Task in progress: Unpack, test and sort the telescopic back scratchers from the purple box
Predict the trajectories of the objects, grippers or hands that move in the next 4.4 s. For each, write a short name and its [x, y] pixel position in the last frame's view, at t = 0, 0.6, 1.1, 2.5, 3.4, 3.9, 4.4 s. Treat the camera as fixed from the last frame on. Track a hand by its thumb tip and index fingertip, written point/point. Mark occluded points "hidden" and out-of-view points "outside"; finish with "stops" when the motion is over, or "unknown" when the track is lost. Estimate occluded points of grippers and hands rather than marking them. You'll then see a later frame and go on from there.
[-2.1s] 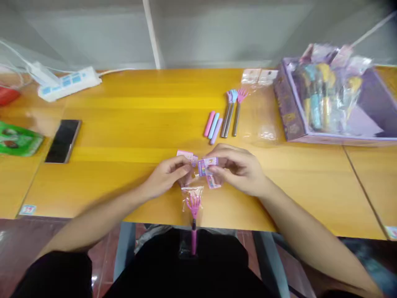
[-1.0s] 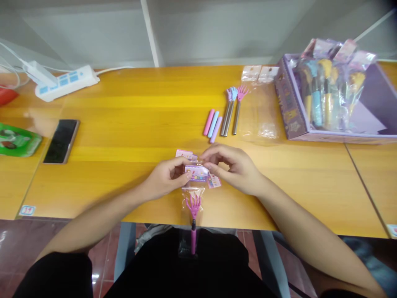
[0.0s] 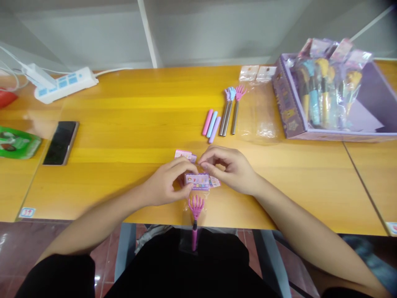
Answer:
bagged pink back scratcher: [195, 217] [195, 217] [194, 218] [194, 219] [327, 83] [337, 95] [337, 95]
pink and purple label card: [197, 180] [197, 180] [197, 185] [196, 190] hidden hidden hidden
telescopic metal rod with pink claw: [236, 109] [236, 109] [236, 109] [236, 109] [236, 109] [236, 109] [248, 106]
left hand: [191, 185]/[198, 177] [194, 191]/[201, 167] [192, 190]/[194, 183] [199, 208]/[200, 182] [181, 166]/[174, 164] [176, 163]/[171, 161] [191, 161]/[190, 160]
right hand: [201, 165]/[199, 166] [204, 163]/[203, 165] [199, 180]/[203, 181] [205, 202]/[206, 196] [330, 92]/[329, 91] [246, 108]/[247, 112] [234, 115]/[237, 119]

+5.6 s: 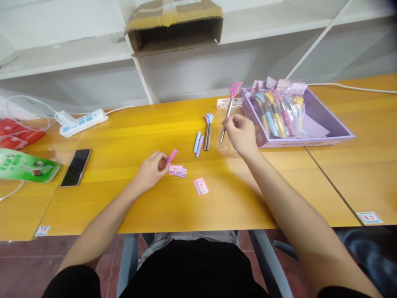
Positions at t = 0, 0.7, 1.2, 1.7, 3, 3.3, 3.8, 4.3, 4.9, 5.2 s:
telescopic metal rod with pink claw: [229, 111] [201, 153] [201, 156] [198, 159] [198, 158] [193, 158] [196, 162] [201, 169] [195, 162] [196, 163]
pink handle grip: [170, 159] [176, 173] [177, 173] [178, 174] [180, 175] [181, 177] [183, 180] [186, 183] [184, 180] [185, 179]
left hand: [168, 165]/[167, 164] [174, 175]/[170, 173] [175, 176]/[172, 173] [175, 176]/[173, 174] [178, 180]/[174, 179] [179, 181]/[175, 181] [180, 184]/[177, 184] [184, 189]/[180, 188] [181, 185]/[185, 180] [181, 185]/[185, 180]
right hand: [224, 120]/[223, 128] [213, 149]/[209, 159] [210, 156]/[207, 164] [209, 158]/[206, 166] [208, 160]/[207, 167] [206, 159]/[196, 161] [200, 163]/[187, 164] [192, 173]/[179, 173] [213, 150]/[198, 164] [208, 154]/[196, 168]

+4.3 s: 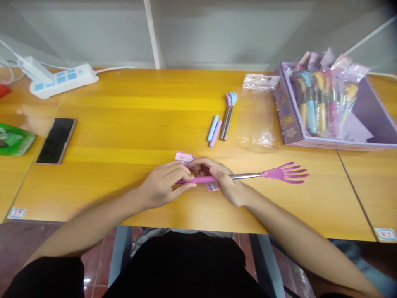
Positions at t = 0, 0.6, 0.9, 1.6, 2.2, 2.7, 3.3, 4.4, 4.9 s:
telescopic metal rod with pink claw: [251, 175] [239, 161] [239, 162] [236, 169] [235, 173] [228, 146] [208, 183] [213, 183] [222, 188]
pink handle grip: [198, 180] [194, 173] [194, 172] [196, 176] [197, 178] [187, 159] [161, 185] [112, 179] [87, 185]
left hand: [195, 186]/[190, 184] [190, 180]/[194, 173] [190, 179]/[194, 173] [192, 180]/[192, 184] [193, 182]/[197, 181] [186, 164]/[189, 166] [192, 193]/[196, 182] [137, 176]/[139, 178] [115, 179]/[115, 186]
right hand: [210, 168]/[190, 164] [247, 142]/[218, 158] [237, 146]/[214, 161] [226, 153]/[203, 169] [222, 159]/[199, 173] [236, 156]/[247, 116] [222, 187]/[218, 185] [282, 187]/[279, 176] [319, 188]/[311, 182]

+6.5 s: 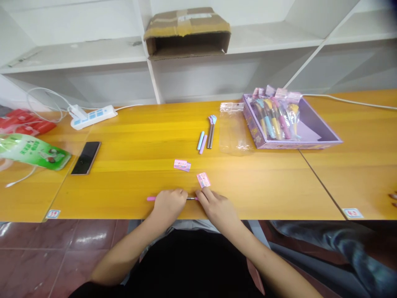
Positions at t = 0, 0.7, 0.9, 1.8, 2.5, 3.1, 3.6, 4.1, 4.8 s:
telescopic metal rod with pink claw: [196, 199] [195, 198] [198, 196] [214, 187] [218, 191] [203, 199] [202, 199] [204, 196] [213, 192]
pink handle grip: [159, 199] [160, 200] [159, 199] [116, 189] [116, 191] [165, 203] [164, 202] [156, 200] [116, 193]
left hand: [178, 196]/[180, 200] [179, 197]/[180, 200] [177, 196]/[178, 199] [134, 188]/[133, 193] [135, 189]/[136, 194] [184, 199]/[187, 202] [185, 199]/[186, 201] [172, 198]/[174, 201] [132, 189]/[134, 194]
right hand: [203, 196]/[199, 196] [199, 195]/[201, 199] [205, 193]/[203, 194] [279, 185]/[277, 178] [281, 182]/[286, 186] [206, 190]/[213, 197] [202, 189]/[209, 194] [217, 187]/[224, 195] [274, 184]/[285, 195]

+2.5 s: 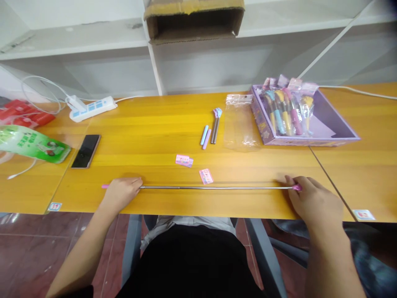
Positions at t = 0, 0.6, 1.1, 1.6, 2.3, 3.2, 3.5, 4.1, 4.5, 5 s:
telescopic metal rod with pink claw: [220, 188] [204, 195] [203, 195] [206, 193] [215, 188] [217, 191] [210, 196] [209, 182] [182, 127] [178, 128]
pink handle grip: [116, 186] [166, 199] [165, 198] [156, 196] [116, 188] [143, 195] [162, 200] [179, 189] [168, 145] [167, 148]
left hand: [135, 184]/[136, 189] [185, 195]/[188, 198] [186, 195]/[187, 197] [173, 194]/[175, 197] [132, 184]/[134, 189] [161, 191]/[163, 196] [181, 197]/[183, 199] [194, 190]/[193, 186] [172, 142]/[172, 138] [171, 148]/[168, 145]
right hand: [287, 180]/[292, 184] [208, 187]/[215, 193] [204, 186]/[210, 191] [219, 184]/[226, 192] [279, 181]/[290, 193] [249, 179]/[257, 190] [216, 187]/[222, 195] [214, 174]/[220, 180] [236, 125]/[241, 121] [228, 137]/[237, 128]

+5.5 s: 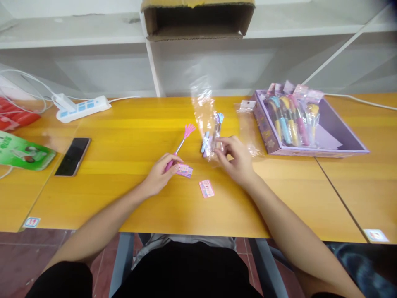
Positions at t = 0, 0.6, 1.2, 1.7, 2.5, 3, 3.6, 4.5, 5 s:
telescopic metal rod with pink claw: [184, 138] [210, 158] [223, 127] [188, 160] [175, 156] [162, 150] [155, 151] [152, 144] [159, 144]
pink handle grip: [169, 165] [181, 180] [228, 167] [212, 174] [200, 171] [192, 168] [188, 169] [178, 168] [181, 172]
clear plastic sleeve: [205, 116] [163, 149] [138, 140] [138, 139] [136, 134] [136, 136] [152, 150] [158, 150] [162, 150]
left hand: [180, 165]/[182, 165] [193, 188]/[189, 190] [168, 153]/[167, 157] [163, 148]/[162, 151] [162, 147]/[161, 151] [166, 151]/[166, 155] [178, 162]/[177, 169] [185, 171]/[186, 170] [188, 176]/[187, 172]
right hand: [216, 150]/[214, 141] [197, 177]/[194, 175] [226, 148]/[218, 156] [202, 168]/[205, 179] [198, 172]/[197, 177] [197, 180]/[192, 176] [195, 183]/[191, 170] [195, 195]/[190, 163] [196, 185]/[193, 186]

